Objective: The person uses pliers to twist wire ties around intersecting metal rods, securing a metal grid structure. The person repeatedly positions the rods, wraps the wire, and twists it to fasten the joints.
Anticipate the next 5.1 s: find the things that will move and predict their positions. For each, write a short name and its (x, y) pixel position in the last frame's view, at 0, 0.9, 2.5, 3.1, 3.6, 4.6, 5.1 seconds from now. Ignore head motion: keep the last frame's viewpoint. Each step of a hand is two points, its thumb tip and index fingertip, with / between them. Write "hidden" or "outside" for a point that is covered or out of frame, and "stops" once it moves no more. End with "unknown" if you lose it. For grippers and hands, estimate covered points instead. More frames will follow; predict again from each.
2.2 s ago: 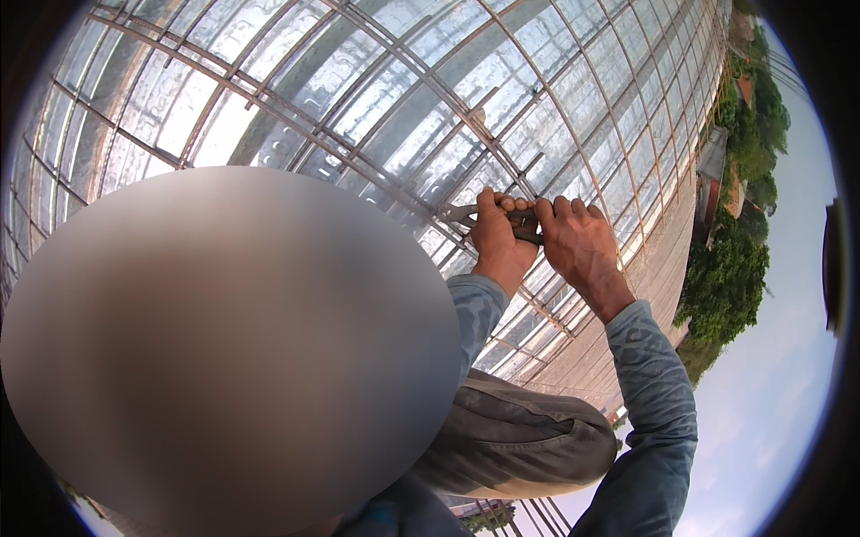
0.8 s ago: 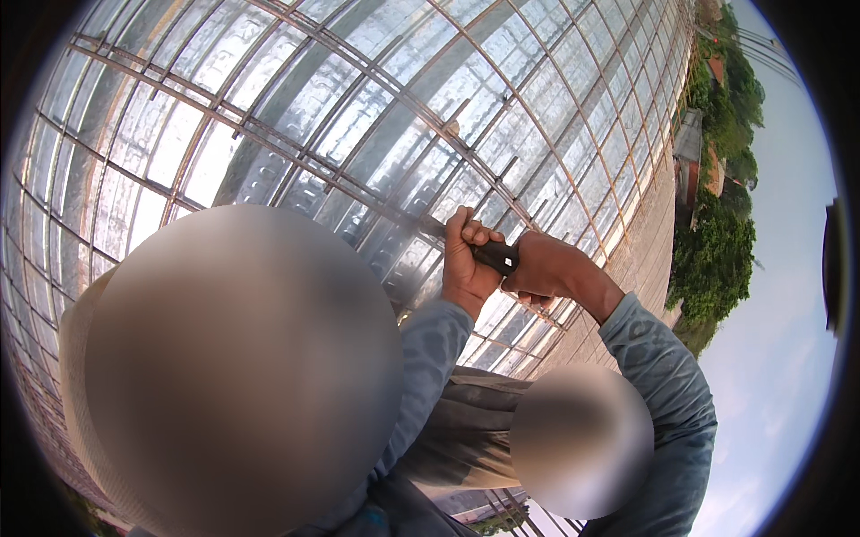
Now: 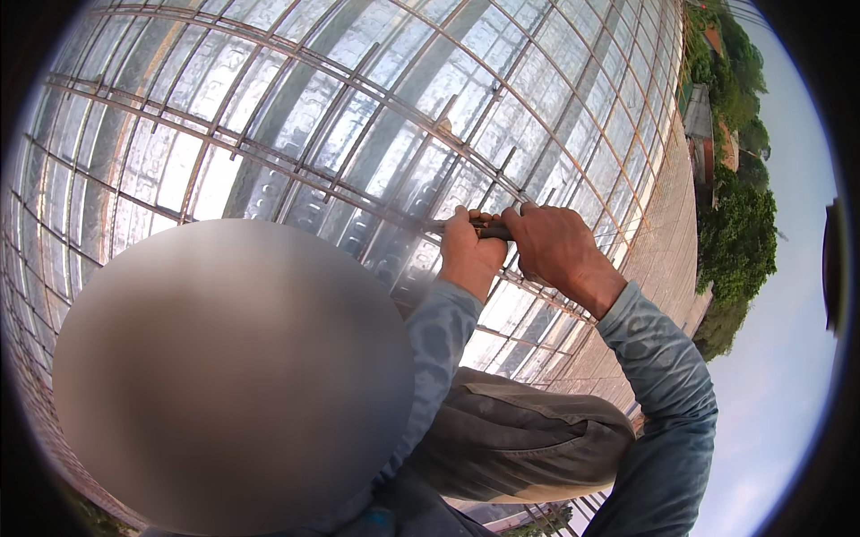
steel pliers with dark handles: (486, 231) (524, 247) (595, 307) stops
thin tie wire: hidden (522, 209) (668, 37) (644, 18) (621, 3) (438, 122) (424, 118)
left hand: (452, 203)/(468, 211) (524, 216)/(513, 227) unknown
right hand: (524, 247)/(522, 227) (528, 251)/(525, 265) (707, 63)/(664, 42) (713, 80)/(692, 48) (642, 57)/(613, 33) (476, 139)/(478, 142) (448, 132)/(449, 131)

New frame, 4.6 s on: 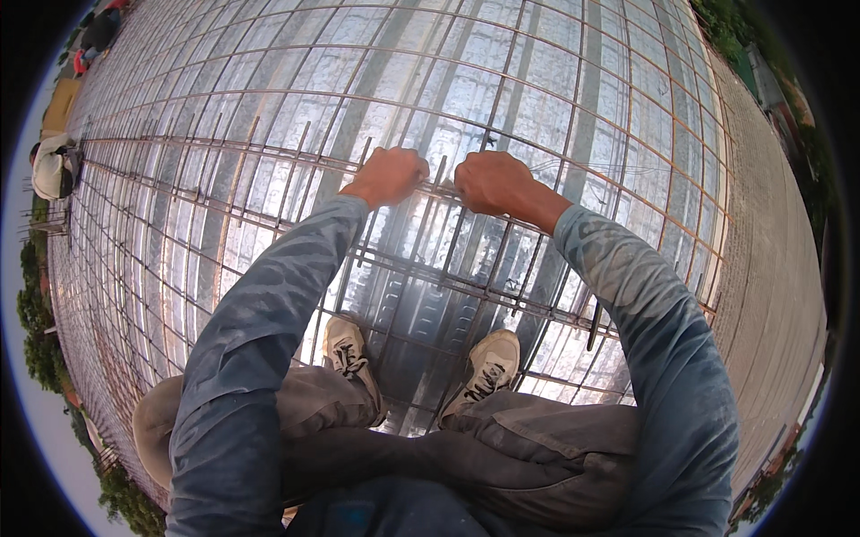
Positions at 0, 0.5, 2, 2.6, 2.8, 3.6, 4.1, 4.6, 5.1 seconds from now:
thin tie wire: (441, 185) (433, 186) (441, 182) (451, 174) (446, 174) (436, 175) (435, 170) (435, 165) (446, 174)
left hand: (415, 177)/(418, 177) (420, 172)/(417, 175) (423, 169)/(422, 169) (431, 168)/(434, 170) (426, 169)/(429, 170) (431, 169)/(435, 165) (425, 191)/(425, 180) (435, 192)/(424, 143) (443, 180)/(441, 176)
right hand: (472, 189)/(481, 191) (450, 191)/(456, 190) (448, 192)/(455, 185) (452, 191)/(461, 188) (451, 188)/(457, 184) (444, 186)/(452, 182) (426, 196)/(426, 188) (439, 159)/(436, 145) (455, 186)/(459, 176)

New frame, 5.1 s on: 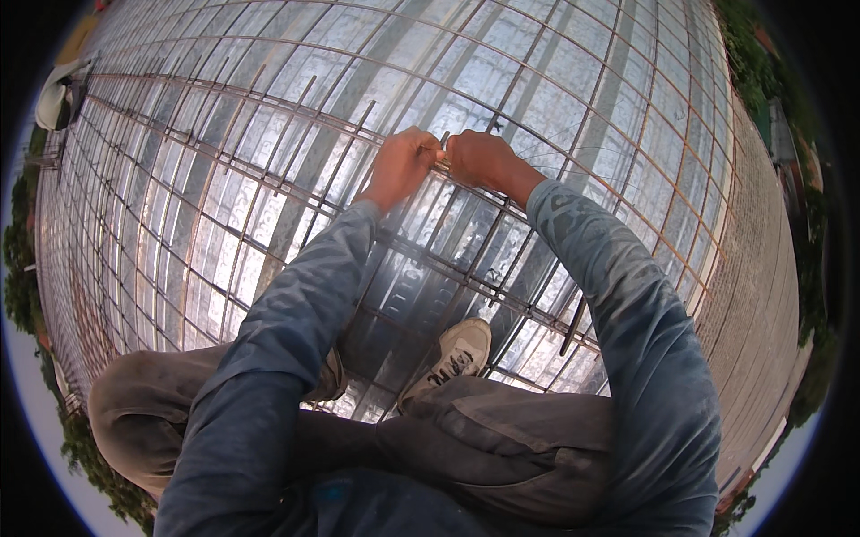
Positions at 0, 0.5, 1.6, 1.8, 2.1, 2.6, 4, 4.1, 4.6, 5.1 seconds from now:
steel pliers with dark handles: (575, 322) (575, 322) (575, 322) (575, 322) (575, 322) (575, 322) (599, 307) (604, 303) (714, 210) outside
thin tie wire: (443, 150) (432, 142) (436, 145) (432, 145) (434, 143) (450, 133) (467, 158) (464, 159) (471, 170) (478, 171)
left hand: (439, 156)/(438, 152) (411, 142)/(415, 118) (359, 331)/(369, 327) (368, 382)/(378, 377) (370, 392)/(380, 390) (248, 186)/(254, 172) (482, 162)/(487, 154) (478, 162)/(484, 154) (484, 173)/(489, 162) (492, 175)/(498, 162)
right hand: (450, 164)/(457, 155) (442, 130)/(447, 125) (438, 138)/(445, 134) (441, 128)/(442, 126) (442, 132)/(444, 127) (456, 122)/(456, 116) (586, 312)/(597, 308) (595, 304)/(600, 299) (731, 222)/(728, 207) unknown

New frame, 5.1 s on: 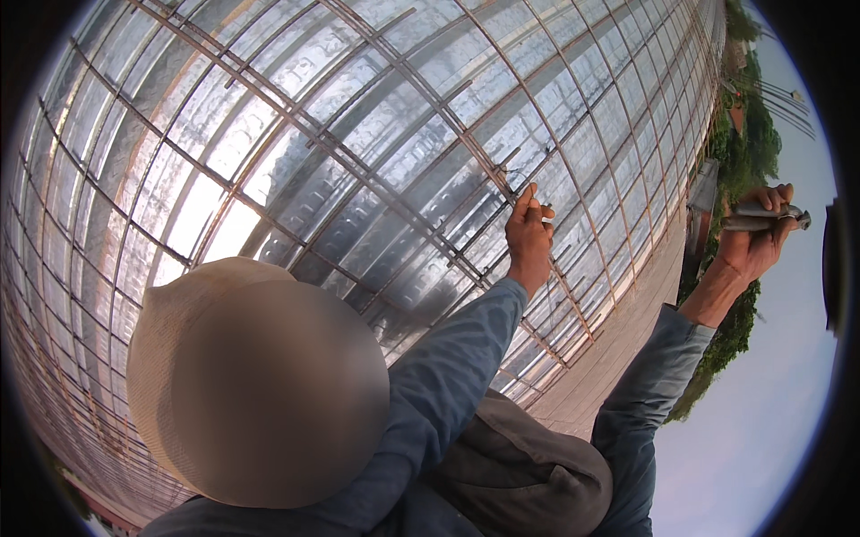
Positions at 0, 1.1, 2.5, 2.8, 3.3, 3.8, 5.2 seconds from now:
steel pliers with dark handles: (761, 219) (555, 173) (545, 188) (547, 192) (548, 176) (559, 189) (553, 180)
left hand: (535, 200)/(536, 186) (541, 203)/(541, 188) (537, 160)/(555, 174) (554, 172)/(564, 183) (534, 156)/(548, 165) (543, 159)/(554, 163) (539, 152)/(548, 169)
right hand: (793, 220)/(787, 184) (556, 196)/(562, 166) (577, 229)/(586, 194) (587, 223)/(589, 204) (593, 181)/(597, 182) (593, 227)/(606, 228) (600, 194)/(599, 181)

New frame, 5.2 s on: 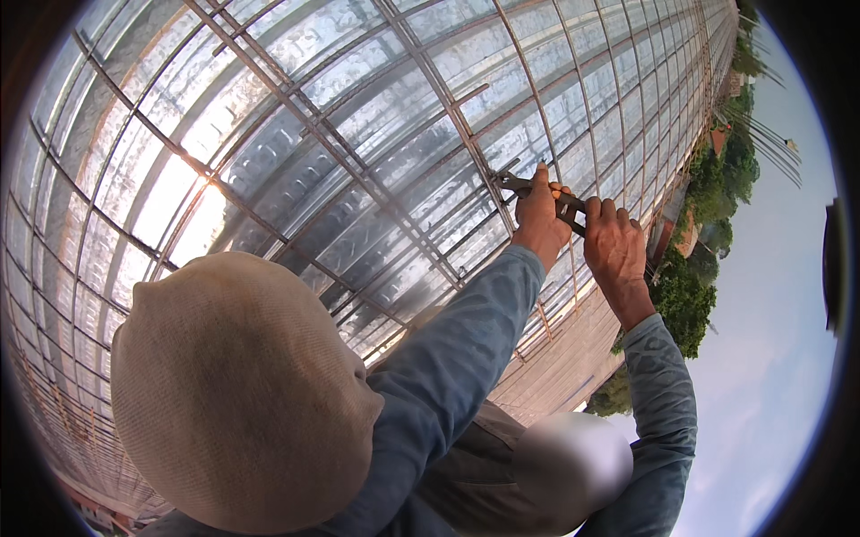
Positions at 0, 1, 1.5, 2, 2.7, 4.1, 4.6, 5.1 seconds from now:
steel pliers with dark handles: (554, 200) (549, 208) (549, 204) (549, 195) (547, 219) (528, 322) stops
thin tie wire: hidden hidden hidden hidden hidden (455, 230) (417, 230) (409, 223)
left hand: (539, 164)/(544, 182) (540, 169)/(538, 178) (538, 166)/(546, 182) (537, 160)/(546, 179) (528, 192)/(539, 204) (374, 238)/(366, 232) (384, 235)/(389, 215) (376, 230)/(379, 224)
right hand: (594, 220)/(596, 208) (568, 249)/(575, 256) (588, 230)/(590, 230) (591, 214)/(593, 205) (541, 269)/(537, 259) (483, 232)/(471, 226) (444, 238)/(433, 232) (433, 227)/(431, 228)

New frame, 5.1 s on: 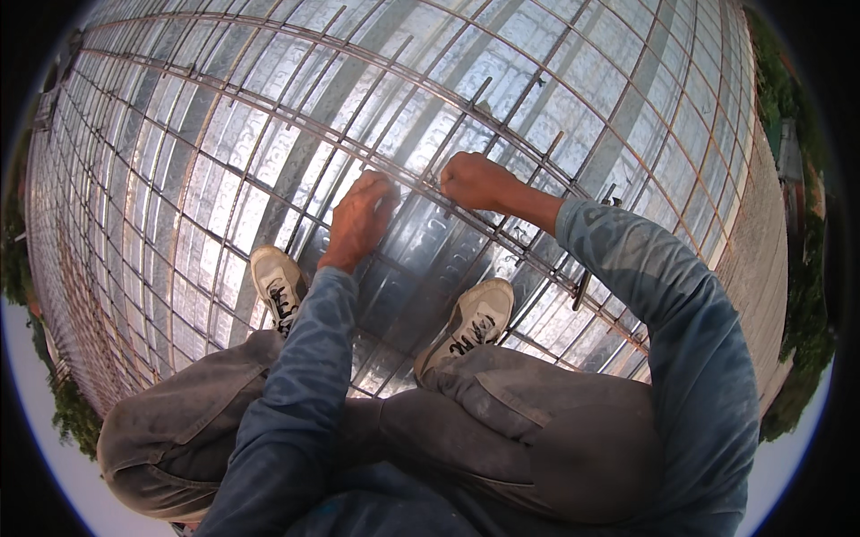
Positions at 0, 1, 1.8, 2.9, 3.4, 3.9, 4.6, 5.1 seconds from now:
steel pliers with dark handles: (591, 260) (591, 260) (591, 260) (591, 260) (606, 233) (474, 157) (345, 140) (346, 134)
thin tie wire: (423, 187) hidden (425, 197) (498, 217) (442, 193) (442, 195) (451, 200) (451, 201)
left hand: (392, 200)/(394, 194) (431, 208)/(429, 189) (417, 188)/(418, 182) (426, 207)/(456, 212) (421, 199)/(451, 201) (439, 197)/(449, 211) (452, 209)/(465, 213) (455, 211)/(466, 214)
right hand: (449, 183)/(454, 188) (409, 214)/(413, 210) (434, 232)/(445, 233) (609, 215)/(632, 199) (620, 240)/(633, 234) (544, 197)/(553, 192) (472, 194)/(473, 174) (468, 193)/(476, 173)

